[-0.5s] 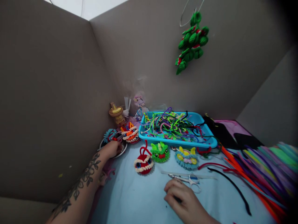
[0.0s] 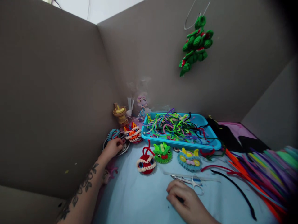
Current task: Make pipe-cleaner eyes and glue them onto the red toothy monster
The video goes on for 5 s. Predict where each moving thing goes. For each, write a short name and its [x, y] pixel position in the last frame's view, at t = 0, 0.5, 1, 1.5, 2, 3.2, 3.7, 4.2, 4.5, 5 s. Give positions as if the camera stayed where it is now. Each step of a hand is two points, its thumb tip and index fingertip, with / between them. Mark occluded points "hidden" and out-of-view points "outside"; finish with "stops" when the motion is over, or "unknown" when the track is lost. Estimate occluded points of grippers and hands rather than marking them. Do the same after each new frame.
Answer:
left hand: [125, 145]/[124, 145] [117, 142]/[117, 139] [111, 144]/[114, 137] [114, 143]/[114, 139] [116, 142]/[113, 137] [118, 144]/[118, 142] [178, 206]/[183, 209] [110, 149]/[113, 151] [111, 148]/[114, 151] [118, 150]/[118, 146]
right hand: [169, 193]/[173, 205] [169, 192]/[173, 204] [168, 191]/[173, 204] [168, 191]/[173, 204] [168, 191]/[173, 203] [167, 191]/[172, 203] [172, 180]/[168, 192] [166, 185]/[163, 194] stops

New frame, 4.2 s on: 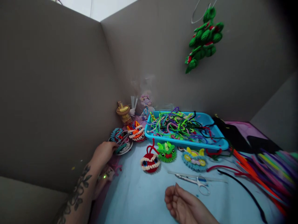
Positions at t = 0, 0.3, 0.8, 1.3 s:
left hand: [114, 147]/[116, 149] [115, 146]/[117, 149] [122, 148]/[122, 144] [122, 144]/[119, 149]

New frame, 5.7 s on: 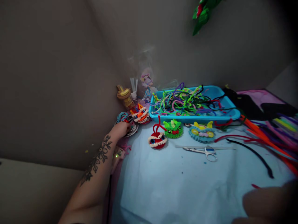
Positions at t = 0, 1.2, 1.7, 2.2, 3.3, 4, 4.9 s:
small white pearl beads: hidden hidden hidden [199, 170] [188, 162] [187, 165] hidden
left hand: [131, 132]/[130, 128] [136, 131]/[136, 127] [128, 130]/[130, 130] [156, 140]/[153, 136] [177, 144]/[188, 138] [180, 143]/[190, 139] [200, 151]/[196, 159]

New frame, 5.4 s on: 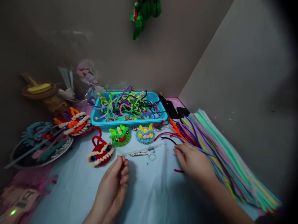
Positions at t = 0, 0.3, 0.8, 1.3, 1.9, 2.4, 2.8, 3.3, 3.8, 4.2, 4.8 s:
small white pearl beads: hidden hidden hidden hidden hidden hidden hidden hidden [111, 174] [120, 175] [129, 182]
left hand: [122, 158]/[125, 160] [125, 160]/[127, 161] [125, 161]/[127, 162] [121, 160]/[123, 161] [138, 168]/[137, 172] [139, 171]/[137, 174] [136, 166]/[138, 180] [137, 164]/[139, 179] [104, 163]/[109, 160] [110, 163]/[121, 155] [125, 165]/[133, 160]
right hand: [175, 150]/[173, 151] [183, 148]/[185, 149] [182, 146]/[183, 149] [184, 156]/[184, 157] [187, 154]/[182, 154] [150, 173]/[145, 171] [140, 172]/[135, 174] [147, 171]/[144, 177] [140, 164]/[140, 170] [135, 167]/[131, 167] [137, 170]/[133, 175]

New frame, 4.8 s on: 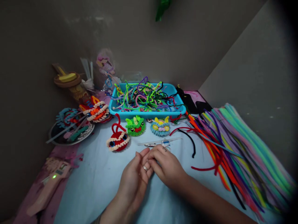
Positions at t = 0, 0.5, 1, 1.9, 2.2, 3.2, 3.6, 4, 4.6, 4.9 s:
small white pearl beads: [145, 168] [149, 165] [154, 162] hidden hidden hidden hidden hidden hidden hidden
left hand: [141, 153]/[149, 149] [154, 158]/[154, 163] [155, 159]/[155, 163] [158, 163]/[157, 168] [156, 160]/[155, 165] [152, 157]/[153, 161] [156, 158]/[155, 161] [152, 156]/[153, 162] [153, 157]/[152, 165] [153, 158]/[154, 163]
right hand: [152, 159]/[149, 162] [158, 159]/[154, 162] [160, 160]/[156, 164] [160, 159]/[159, 165] [159, 158]/[157, 163] [158, 156]/[156, 159] [159, 156]/[158, 162] [159, 158]/[154, 159] [158, 158]/[154, 164] [158, 160]/[155, 166]

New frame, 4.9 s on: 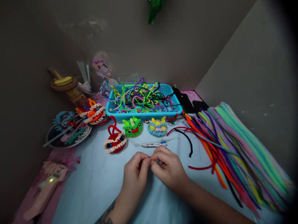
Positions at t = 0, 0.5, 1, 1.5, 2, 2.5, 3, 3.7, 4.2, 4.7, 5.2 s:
left hand: [149, 159]/[150, 164] [147, 156]/[148, 165] [134, 146]/[134, 160] [144, 156]/[150, 163] [147, 159]/[151, 169] [147, 157]/[149, 164] [146, 157]/[146, 162] [148, 159]/[147, 163] [148, 160]/[147, 164] [150, 160]/[147, 167] [150, 160]/[148, 163]
right hand: [154, 161]/[151, 167] [154, 163]/[151, 168] [172, 147]/[171, 146] [152, 163]/[146, 162] [151, 163]/[145, 162] [153, 160]/[145, 159] [155, 164]/[146, 156] [154, 164]/[147, 163] [152, 161]/[148, 161] [153, 161]/[149, 163] [154, 162]/[153, 164]

